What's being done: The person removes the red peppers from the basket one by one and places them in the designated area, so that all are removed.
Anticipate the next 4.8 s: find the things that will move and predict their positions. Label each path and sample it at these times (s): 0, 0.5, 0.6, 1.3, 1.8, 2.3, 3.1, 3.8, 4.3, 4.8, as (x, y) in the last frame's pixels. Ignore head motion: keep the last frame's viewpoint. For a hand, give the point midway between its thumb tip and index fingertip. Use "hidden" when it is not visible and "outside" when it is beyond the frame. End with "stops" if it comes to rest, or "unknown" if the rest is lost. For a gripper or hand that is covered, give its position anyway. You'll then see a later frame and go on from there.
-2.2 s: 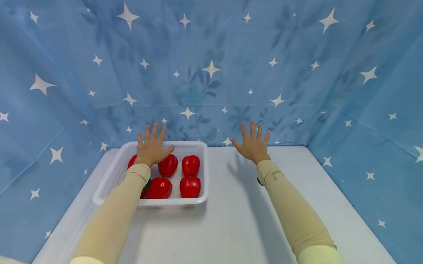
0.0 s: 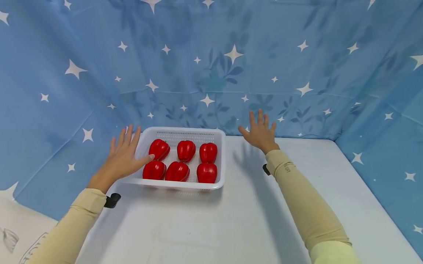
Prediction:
red bell pepper: (208, 153) (208, 153) (208, 153) (208, 153) (208, 153) (208, 153) (201, 153) (198, 154) (196, 150) (199, 143)
left hand: (148, 142) (147, 158) (147, 159) stops
right hand: (249, 119) (241, 114) (237, 113) (209, 120) (206, 131) (204, 139) (203, 147) (199, 149) (197, 143) (201, 136)

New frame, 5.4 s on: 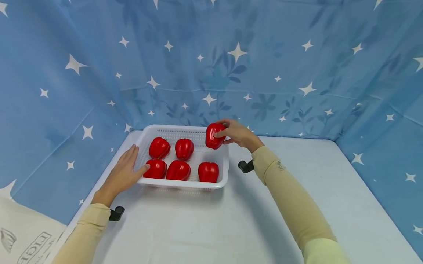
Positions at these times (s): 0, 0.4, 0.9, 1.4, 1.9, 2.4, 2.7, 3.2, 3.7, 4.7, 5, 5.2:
red bell pepper: (215, 136) (231, 134) (241, 139) (240, 152) (238, 155) stops
right hand: (218, 130) (234, 127) (246, 133) (245, 146) (244, 150) (249, 141) (250, 134) (240, 130) (222, 136) (208, 169) (205, 171) (205, 171)

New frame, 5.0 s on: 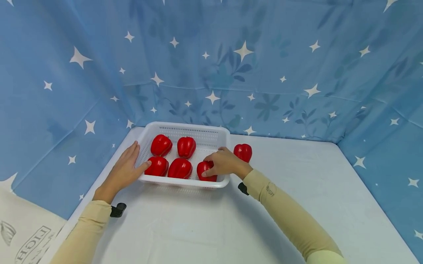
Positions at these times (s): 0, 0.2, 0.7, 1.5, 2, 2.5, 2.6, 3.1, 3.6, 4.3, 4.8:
red bell pepper: (207, 171) (206, 171) (206, 170) (215, 158) (229, 156) (243, 160) (245, 161) (250, 174) (249, 180) (253, 185) (253, 185)
right hand: (207, 170) (207, 170) (207, 169) (216, 153) (230, 151) (243, 154) (245, 155) (250, 166) (249, 173) (256, 162) (239, 139)

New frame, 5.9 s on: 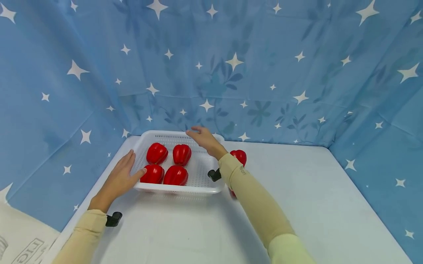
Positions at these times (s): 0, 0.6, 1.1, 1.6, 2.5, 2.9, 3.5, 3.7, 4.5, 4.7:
red bell pepper: (182, 154) (182, 154) (181, 155) (181, 155) (198, 140) (211, 136) (231, 138) (238, 140) (257, 151) (257, 154)
right hand: (192, 130) (185, 139) (182, 146) (182, 149) (201, 134) (214, 130) (236, 131) (244, 133) (263, 144) (263, 147)

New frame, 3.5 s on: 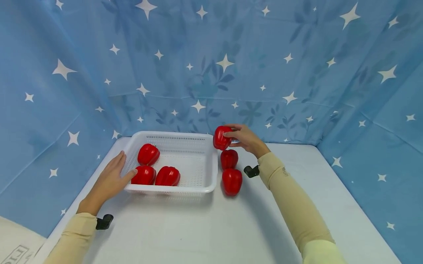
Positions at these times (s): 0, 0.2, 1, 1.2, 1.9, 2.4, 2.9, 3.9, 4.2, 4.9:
red bell pepper: (223, 138) (230, 140) (248, 151) (248, 153) (249, 161) (248, 162) (248, 162) stops
right hand: (227, 131) (235, 133) (254, 143) (254, 147) (254, 154) (254, 155) (257, 151) (267, 136) (264, 133) (251, 127)

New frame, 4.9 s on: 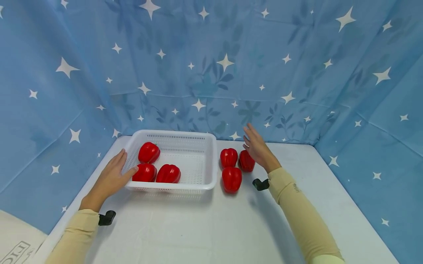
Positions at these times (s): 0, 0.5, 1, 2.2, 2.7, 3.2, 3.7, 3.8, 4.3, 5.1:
right hand: (250, 126) (238, 124) (225, 123) (187, 132) (174, 143) (169, 153) (169, 163) (169, 165) stops

